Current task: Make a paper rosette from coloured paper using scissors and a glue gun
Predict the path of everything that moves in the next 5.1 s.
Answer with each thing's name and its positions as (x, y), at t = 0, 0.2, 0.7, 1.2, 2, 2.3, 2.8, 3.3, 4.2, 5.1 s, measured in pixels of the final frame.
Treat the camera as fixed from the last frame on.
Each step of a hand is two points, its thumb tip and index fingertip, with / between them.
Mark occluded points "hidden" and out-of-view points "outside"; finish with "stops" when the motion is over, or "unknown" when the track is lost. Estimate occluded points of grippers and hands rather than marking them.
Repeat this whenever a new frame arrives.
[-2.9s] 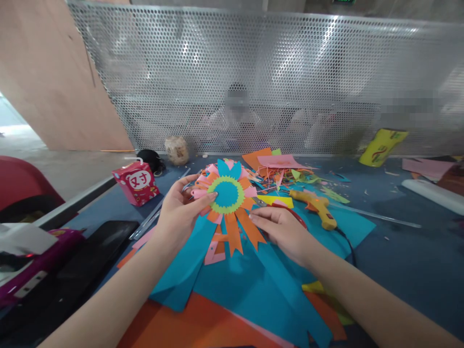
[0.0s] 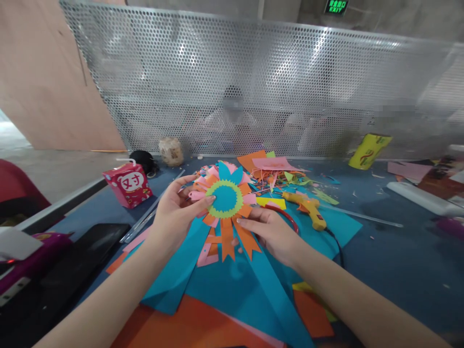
multicoloured paper rosette: (225, 199) (225, 199) (225, 199) (226, 201) (226, 201) (219, 196) (208, 188) (202, 184) (204, 185) (215, 192)
long blue paper strip: (279, 298) (280, 297) (284, 297) (286, 296) (289, 296) (279, 285) (264, 273) (265, 269) (266, 268) (277, 286)
left hand: (216, 197)/(200, 178) (216, 197)/(200, 178) (216, 199)/(198, 178) (217, 200)/(199, 180) (217, 200)/(199, 180) (211, 196)/(193, 177) (198, 186)/(184, 175) (191, 183)/(182, 175) (195, 183)/(181, 173) (205, 190)/(189, 176)
right hand: (236, 221)/(229, 215) (236, 221)/(229, 215) (237, 221)/(231, 217) (235, 219)/(229, 215) (236, 219)/(230, 215) (233, 225)/(229, 225) (233, 228)/(237, 235) (234, 228)/(229, 233) (237, 226)/(233, 231) (236, 227)/(232, 223)

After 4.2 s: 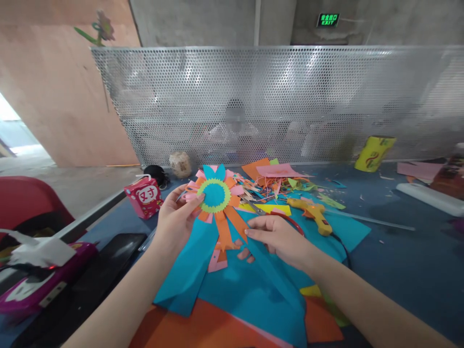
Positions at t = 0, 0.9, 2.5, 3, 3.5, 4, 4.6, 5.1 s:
multicoloured paper rosette: (213, 195) (223, 200) (228, 207) (261, 274) (260, 270) (254, 265) (231, 181) (214, 184)
long blue paper strip: (273, 271) (284, 287) (265, 280) (248, 233) (247, 234) (247, 232) (274, 264) (271, 253)
left hand: (205, 194)/(192, 185) (214, 199)/(199, 187) (213, 215)/(192, 192) (229, 304)/(243, 309) (227, 294)/(265, 303) (229, 303)/(255, 275) (218, 179)/(204, 156) (209, 180)/(199, 170)
right hand: (244, 231)/(241, 236) (243, 232)/(239, 229) (243, 233)/(245, 204) (269, 269)/(260, 202) (266, 254)/(248, 222) (267, 252)/(275, 197) (256, 201)/(263, 172) (248, 213)/(251, 195)

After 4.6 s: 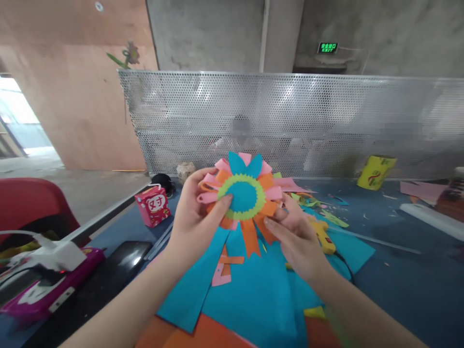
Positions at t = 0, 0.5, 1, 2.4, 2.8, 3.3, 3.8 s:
multicoloured paper rosette: (241, 197) (223, 197) (227, 201) (238, 204) (243, 203) (239, 204) (235, 201)
long blue paper strip: (281, 280) (277, 269) (282, 269) (287, 290) (286, 284) (283, 287) (282, 281)
left hand: (231, 195)/(219, 173) (219, 194)/(209, 183) (224, 197)/(213, 186) (246, 219)/(225, 196) (250, 222)/(234, 200) (248, 221)/(222, 192) (244, 216)/(213, 189)
right hand: (265, 217)/(270, 189) (254, 227)/(257, 209) (257, 236)/(258, 212) (251, 230)/(260, 215) (251, 222)/(261, 209) (250, 226)/(259, 212) (250, 229)/(257, 213)

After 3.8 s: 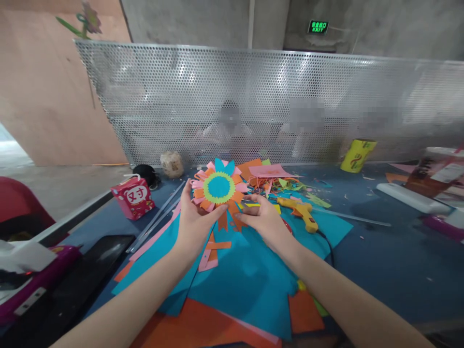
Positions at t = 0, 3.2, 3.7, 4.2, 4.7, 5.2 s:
multicoloured paper rosette: (219, 188) (177, 170) stops
long blue paper strip: (265, 261) (243, 236) (234, 235) stops
left hand: (227, 203)/(195, 177) (191, 183)/(161, 166) stops

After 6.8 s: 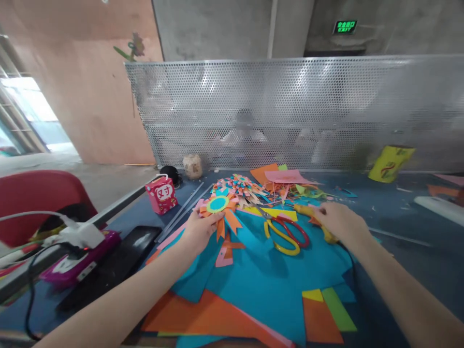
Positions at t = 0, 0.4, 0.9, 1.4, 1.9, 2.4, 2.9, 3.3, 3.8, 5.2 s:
multicoloured paper rosette: (218, 204) (226, 203) (232, 213) (233, 217) (234, 216) (233, 217) (233, 217) (234, 216) (231, 217) (224, 221)
long blue paper strip: (258, 254) (258, 261) (263, 294) (259, 287) (260, 288) (259, 287) (262, 286) (263, 285) (263, 284) (278, 272)
left hand: (227, 211)/(215, 201) (233, 211)/(224, 203) (235, 230)/(222, 199) (233, 247)/(247, 227) (239, 255)/(250, 228) (237, 258)/(247, 233) (242, 255)/(249, 218) (243, 254)/(253, 228) (240, 255)/(247, 219) (230, 242)/(241, 211)
right hand: (313, 207)/(321, 222) (272, 256)/(264, 250) (268, 279)/(250, 265) (271, 279)/(247, 267) (272, 281)/(250, 268) (271, 279)/(249, 263) (273, 280)/(248, 253) (272, 278)/(250, 256) (273, 279)/(250, 255) (259, 244)/(247, 230)

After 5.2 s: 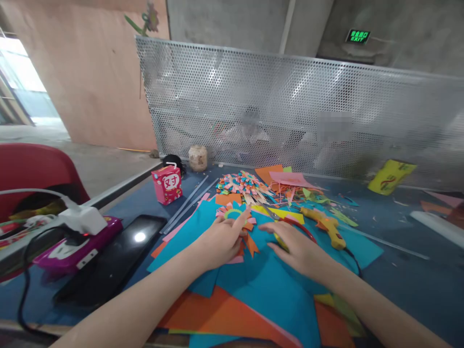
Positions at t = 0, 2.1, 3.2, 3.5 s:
yellow glue gun: (326, 224) hidden (280, 218) (279, 221)
left hand: (239, 239)/(252, 209) (254, 256)/(259, 219) (241, 217)/(239, 209) (241, 217)/(240, 209)

